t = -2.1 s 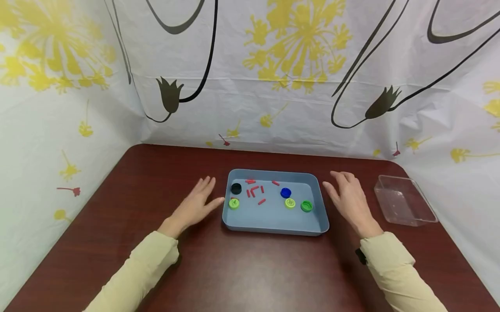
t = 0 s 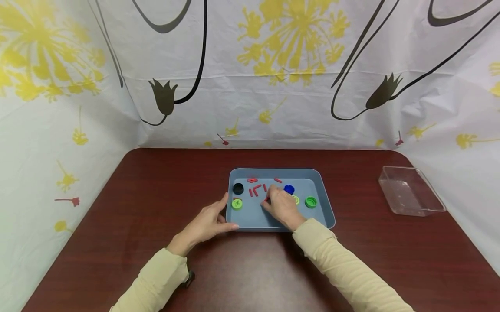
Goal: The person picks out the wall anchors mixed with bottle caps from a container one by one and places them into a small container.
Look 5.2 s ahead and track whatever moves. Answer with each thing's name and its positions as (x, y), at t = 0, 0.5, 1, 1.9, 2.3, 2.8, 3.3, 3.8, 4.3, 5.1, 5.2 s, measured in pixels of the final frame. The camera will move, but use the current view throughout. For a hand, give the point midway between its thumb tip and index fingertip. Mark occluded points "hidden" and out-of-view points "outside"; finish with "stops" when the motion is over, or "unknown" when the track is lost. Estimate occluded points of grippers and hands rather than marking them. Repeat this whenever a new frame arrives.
red wall anchor: (266, 199) (282, 187) (350, 172) (407, 188) (407, 190) (393, 198) stops
right hand: (270, 201) (285, 190) (353, 174) (410, 191) (409, 192) (407, 186) (345, 168) (301, 175) (291, 178) (287, 181) (287, 181)

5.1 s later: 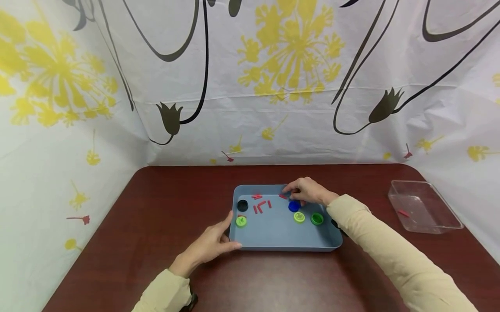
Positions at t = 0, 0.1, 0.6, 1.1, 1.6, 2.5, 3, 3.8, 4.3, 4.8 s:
red wall anchor: (283, 197) (283, 197) (283, 197) (283, 196) (284, 196) (285, 197) (285, 197) (290, 197) (292, 192) (309, 174)
right hand: (291, 196) (291, 196) (288, 197) (288, 198) (289, 199) (290, 199) (290, 199) (293, 201) (295, 195) (313, 178)

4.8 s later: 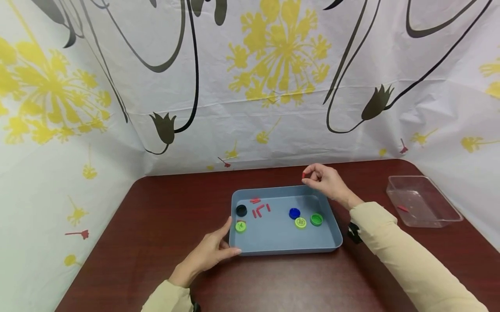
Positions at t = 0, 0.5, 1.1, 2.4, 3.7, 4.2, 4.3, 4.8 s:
red wall anchor: (304, 175) (380, 171) (406, 192) hidden (395, 202) stops
right hand: (308, 179) (381, 175) (410, 197) (341, 168) (272, 204) stops

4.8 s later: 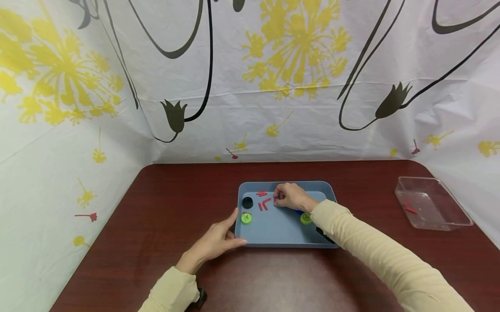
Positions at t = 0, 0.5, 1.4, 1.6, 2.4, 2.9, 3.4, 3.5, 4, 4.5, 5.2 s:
red wall anchor: (276, 199) (280, 191) (412, 176) (427, 186) (408, 195) stops
right hand: (279, 201) (284, 193) (413, 178) (428, 188) (427, 191) (370, 173) (312, 176) (303, 178) (281, 182) (267, 197) (264, 206)

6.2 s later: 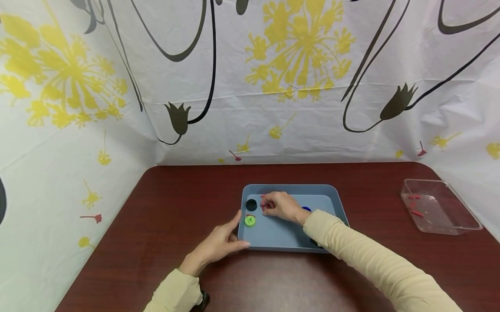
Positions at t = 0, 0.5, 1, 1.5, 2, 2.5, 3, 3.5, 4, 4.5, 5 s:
red wall anchor: (264, 209) (263, 208) (266, 201) (295, 181) (375, 172) (431, 197) (422, 200) stops
right hand: (266, 211) (266, 210) (269, 202) (297, 183) (375, 174) (432, 197) (427, 201) (414, 187) (311, 183) (269, 205) (257, 213)

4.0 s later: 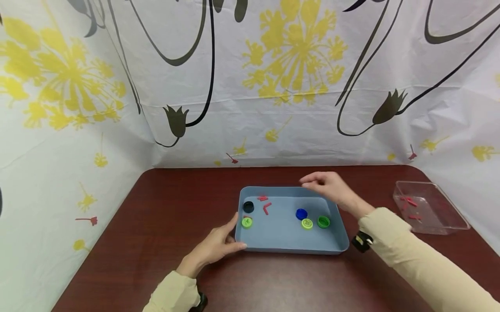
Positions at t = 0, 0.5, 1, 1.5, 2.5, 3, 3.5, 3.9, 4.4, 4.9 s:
red wall anchor: (247, 217) (247, 217) (247, 217) (247, 217) (247, 217) (247, 216) (247, 216) (247, 216) (251, 210) (266, 191)
right hand: (307, 184) (265, 206) (253, 214) (252, 216) (251, 218) (252, 219) (252, 220) (252, 220) (255, 212) (271, 193)

